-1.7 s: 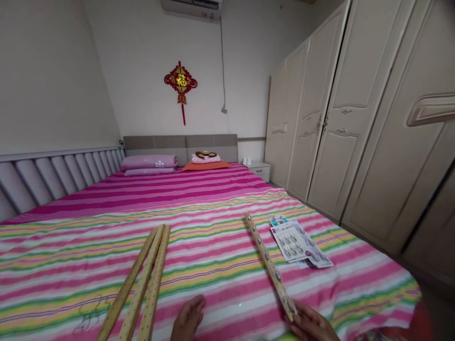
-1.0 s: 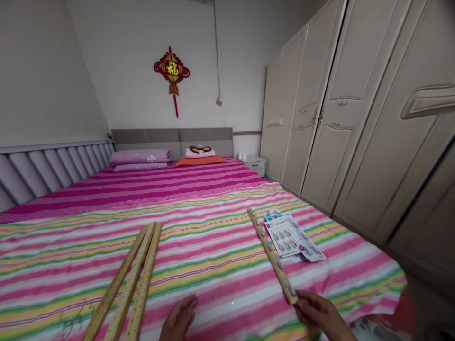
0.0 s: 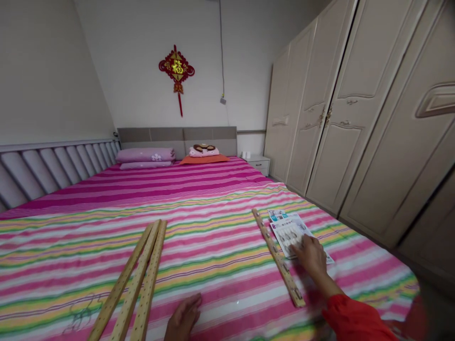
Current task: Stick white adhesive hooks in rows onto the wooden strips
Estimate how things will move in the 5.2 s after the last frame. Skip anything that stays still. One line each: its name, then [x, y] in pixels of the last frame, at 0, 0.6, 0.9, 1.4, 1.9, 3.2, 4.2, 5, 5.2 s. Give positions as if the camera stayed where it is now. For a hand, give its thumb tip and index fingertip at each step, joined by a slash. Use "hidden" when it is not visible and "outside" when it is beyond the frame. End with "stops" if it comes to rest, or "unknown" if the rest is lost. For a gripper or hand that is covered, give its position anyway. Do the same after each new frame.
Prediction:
blister pack of white hooks: [291, 236] [300, 237] [258, 270] [212, 322] [212, 340] outside [209, 335] [213, 335] [214, 337]
left hand: [198, 306]/[199, 297] [198, 305]/[199, 296] [195, 293]/[202, 292] [189, 293]/[195, 290] [188, 298]/[196, 293] [207, 299]/[199, 315] [207, 300]/[200, 315] [203, 305]/[202, 315] [202, 306]/[204, 307]
right hand: [295, 243]/[303, 236] [305, 241]/[317, 230] [270, 280]/[280, 255] [235, 315]/[234, 290] [226, 295]/[218, 295] [210, 310]/[214, 329] [208, 318]/[217, 330] [215, 319]/[221, 325] [216, 318]/[220, 324]

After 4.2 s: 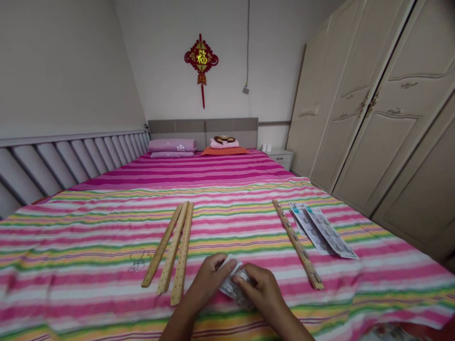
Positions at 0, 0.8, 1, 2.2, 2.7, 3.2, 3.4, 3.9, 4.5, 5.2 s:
blister pack of white hooks: [239, 285] [242, 287] [243, 288] [251, 286] [244, 287] [240, 294] [242, 297] [240, 296] [239, 295] [234, 296]
printed cardboard top of hook pack: hidden [233, 263] [230, 262] [186, 274] hidden hidden hidden hidden hidden hidden
left hand: [236, 262]/[230, 273] [233, 265]/[231, 274] [231, 267]/[232, 270] [175, 288]/[177, 287] unknown
right hand: [236, 276]/[243, 287] [242, 278]/[246, 284] [243, 277]/[246, 283] [262, 264]/[261, 265] [254, 263]/[254, 266] [252, 265]/[251, 272] [253, 266]/[251, 272] [252, 267]/[249, 272] [246, 276]/[245, 273] [247, 268]/[243, 269]

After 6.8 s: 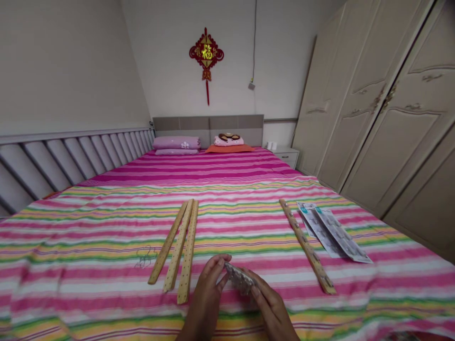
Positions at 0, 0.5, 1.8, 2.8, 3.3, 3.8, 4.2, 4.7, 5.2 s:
blister pack of white hooks: [240, 278] [240, 278] [245, 278] [247, 283] [248, 282] [248, 281] [250, 280] [248, 280] [250, 288]
left hand: [222, 260]/[228, 258] [225, 258]/[228, 258] [231, 256]/[230, 258] [235, 260]/[233, 262] [233, 258]/[232, 257] [235, 258]/[233, 258] [235, 261]/[234, 257] [233, 261]/[233, 259] [233, 267]/[237, 268]
right hand: [251, 287]/[242, 269] [251, 284]/[242, 267] [256, 274]/[247, 258] [257, 274]/[247, 263] [259, 273]/[248, 262] [259, 272]/[249, 261] [260, 273]/[251, 263] [257, 273]/[249, 264] [261, 269]/[258, 263]

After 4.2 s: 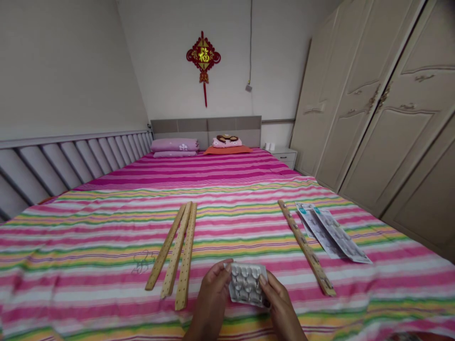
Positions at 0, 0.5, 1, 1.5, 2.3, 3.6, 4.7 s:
blister pack of white hooks: [248, 284] [246, 284] [249, 293] [246, 294] [243, 313] [244, 309] [243, 296]
left hand: [233, 265]/[232, 260] [231, 265]/[231, 262] [230, 271]/[235, 272] [227, 273]/[230, 282] [234, 287]/[238, 295] [233, 281]/[234, 292] [230, 269]/[231, 277]
right hand: [259, 276]/[249, 266] [256, 276]/[247, 267] [259, 272]/[256, 266] [250, 285]/[246, 278] [239, 290]/[239, 297] [239, 288]/[239, 291] [241, 276]/[244, 282]

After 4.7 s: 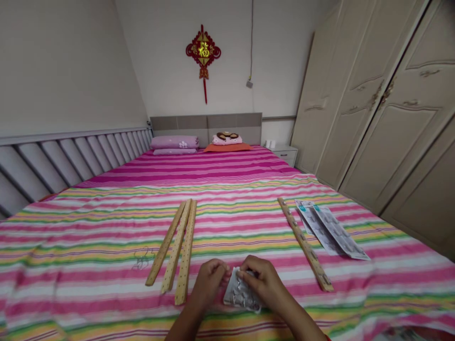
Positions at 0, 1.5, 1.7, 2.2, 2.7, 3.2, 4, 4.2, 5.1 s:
blister pack of white hooks: [242, 291] [246, 290] [244, 264] [243, 261] [242, 262] [242, 260] [240, 264] [241, 262] [241, 270]
left hand: [228, 265]/[229, 272] [240, 268]/[237, 275] [237, 263]/[239, 267] [238, 272]/[244, 273] [243, 272]/[242, 271] [240, 272]/[248, 273] [239, 268]/[245, 269] [237, 265]/[241, 268] [239, 263]/[245, 263]
right hand: [239, 272]/[242, 278] [242, 269]/[241, 266] [249, 260]/[254, 269] [244, 264]/[248, 277] [245, 268]/[250, 280] [245, 267]/[251, 279] [244, 271]/[250, 279] [245, 274]/[251, 282] [250, 274]/[253, 281]

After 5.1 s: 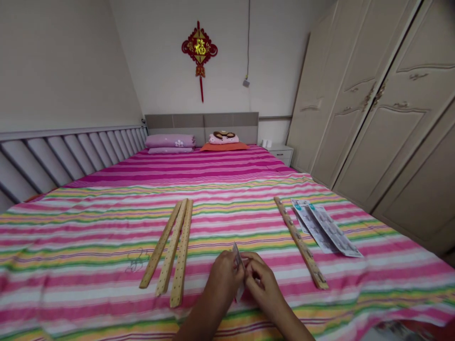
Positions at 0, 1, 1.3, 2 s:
blister pack of white hooks: [238, 271] [239, 270] [236, 270] [228, 268]
left hand: [236, 265]/[242, 264] [241, 269]/[234, 247] [238, 269]/[237, 252] [228, 269]/[235, 265]
right hand: [247, 275]/[250, 283] [245, 273]/[234, 257] [242, 269]/[235, 256] [236, 277]/[224, 257]

